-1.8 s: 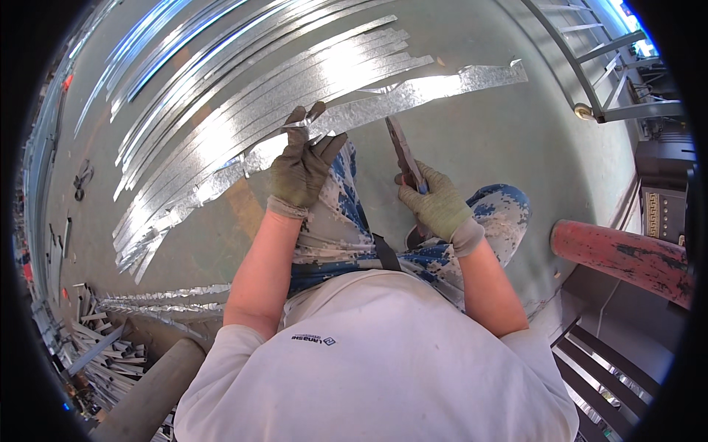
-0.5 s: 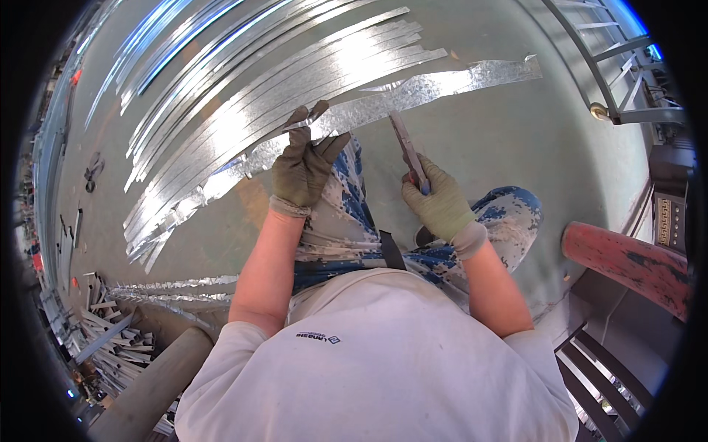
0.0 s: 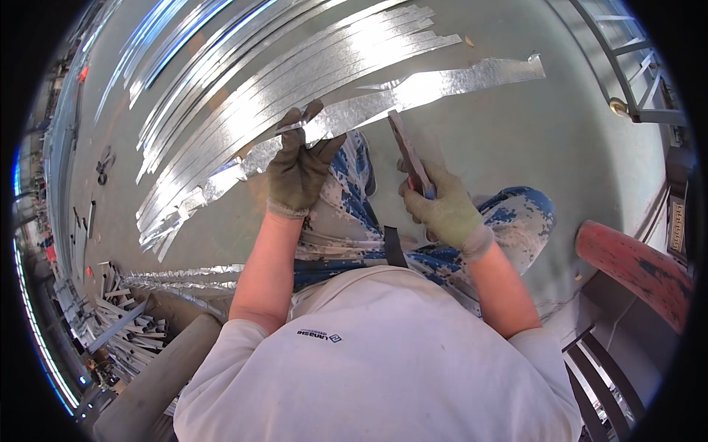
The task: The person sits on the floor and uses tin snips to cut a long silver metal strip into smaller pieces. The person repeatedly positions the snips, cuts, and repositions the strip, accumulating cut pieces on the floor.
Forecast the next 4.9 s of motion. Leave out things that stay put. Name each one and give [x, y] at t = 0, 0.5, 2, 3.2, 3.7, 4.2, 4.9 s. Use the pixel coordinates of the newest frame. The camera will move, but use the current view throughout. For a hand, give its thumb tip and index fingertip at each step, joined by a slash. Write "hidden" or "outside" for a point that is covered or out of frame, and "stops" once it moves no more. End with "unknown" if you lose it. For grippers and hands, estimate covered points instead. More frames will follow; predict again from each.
long notched silver metal strip: [305, 133] [295, 139] [305, 130] [298, 134] [272, 149] [257, 166] [255, 187]
snips with red and yellow handles: [413, 161] [400, 185] [436, 159] [421, 180] [420, 236] [546, 141] [545, 141]
left hand: [283, 135]/[293, 112] [270, 147]/[273, 118] [283, 134]/[296, 109] [287, 145]/[282, 119] [294, 135]/[301, 114] [302, 145]/[306, 125] [300, 163]/[307, 142]
right hand: [405, 194]/[400, 172] [409, 223]/[366, 197] [427, 186]/[425, 171] [413, 210]/[391, 176] [411, 253]/[396, 205] [550, 137]/[535, 110] [559, 132]/[540, 98]

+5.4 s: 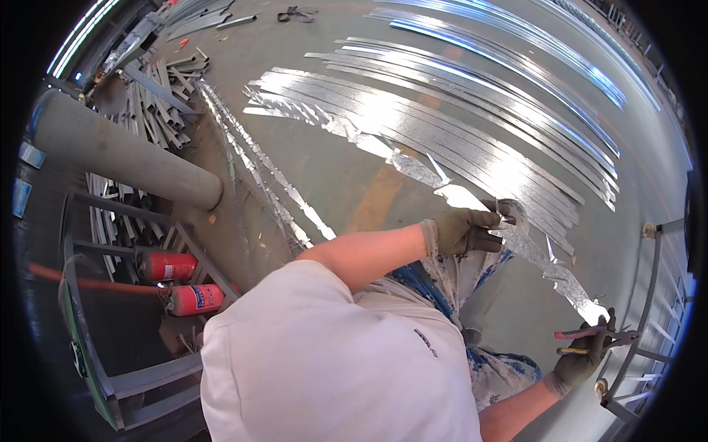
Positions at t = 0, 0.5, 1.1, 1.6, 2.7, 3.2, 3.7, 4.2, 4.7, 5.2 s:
long notched silver metal strip: [440, 188] [449, 191] [497, 213] [491, 208] [497, 214] stops
snips with red and yellow handles: [597, 340] [566, 283] [576, 295] [560, 321] [509, 293] [508, 296] stops
left hand: [486, 216]/[498, 210] [426, 185]/[449, 190] [501, 222]/[526, 213] [514, 224]/[521, 212] [514, 241]/[524, 214] [514, 245]/[523, 216] [514, 244]/[525, 218] stops
right hand: [607, 329]/[612, 309] [570, 276]/[575, 257] [581, 285]/[585, 267] [568, 318]/[571, 298] [486, 308]/[497, 292] [486, 312]/[503, 298] [490, 307]/[506, 297] stops

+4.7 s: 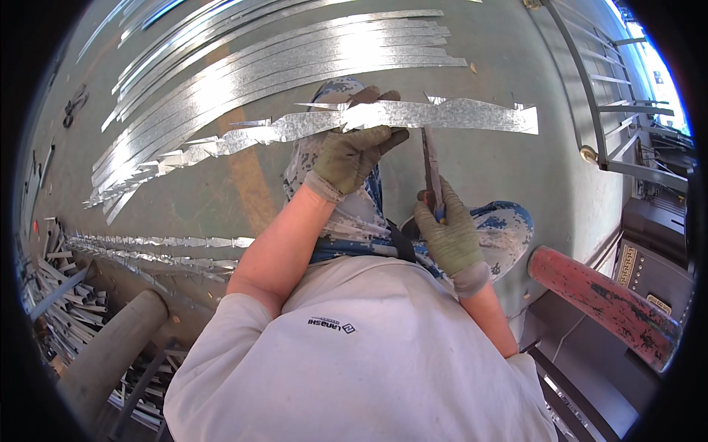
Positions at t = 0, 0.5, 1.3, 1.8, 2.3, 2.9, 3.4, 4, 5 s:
snips with red and yellow handles: [433, 177] [433, 180] [434, 201] [437, 201] [436, 204] [432, 198] [425, 194] [440, 179] [446, 197]
left hand: [382, 131]/[379, 94] [382, 134]/[379, 95] [382, 138]/[378, 104] [378, 138]/[374, 100] [374, 133]/[370, 90] [380, 102]/[396, 89] [378, 103]/[397, 98] [389, 102]/[401, 93] [379, 110]/[393, 100]
right hand: [418, 207]/[428, 182] [420, 207]/[425, 185] [419, 228]/[414, 199] [437, 233]/[405, 198] [449, 233]/[405, 193] [442, 213]/[399, 182] [435, 217]/[391, 183] [430, 214]/[429, 190] [434, 221]/[420, 194]

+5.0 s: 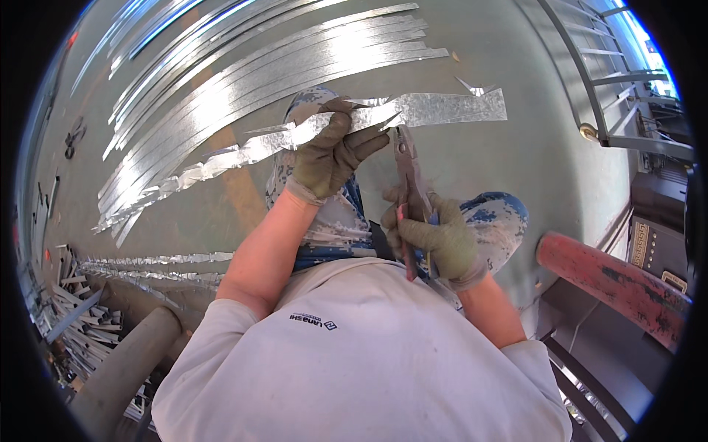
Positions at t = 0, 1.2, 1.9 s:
snips with red and yellow handles: [413, 197] [457, 178] [468, 173]
right hand: [399, 223]/[387, 197] [446, 202]/[445, 179] [457, 198]/[454, 178]

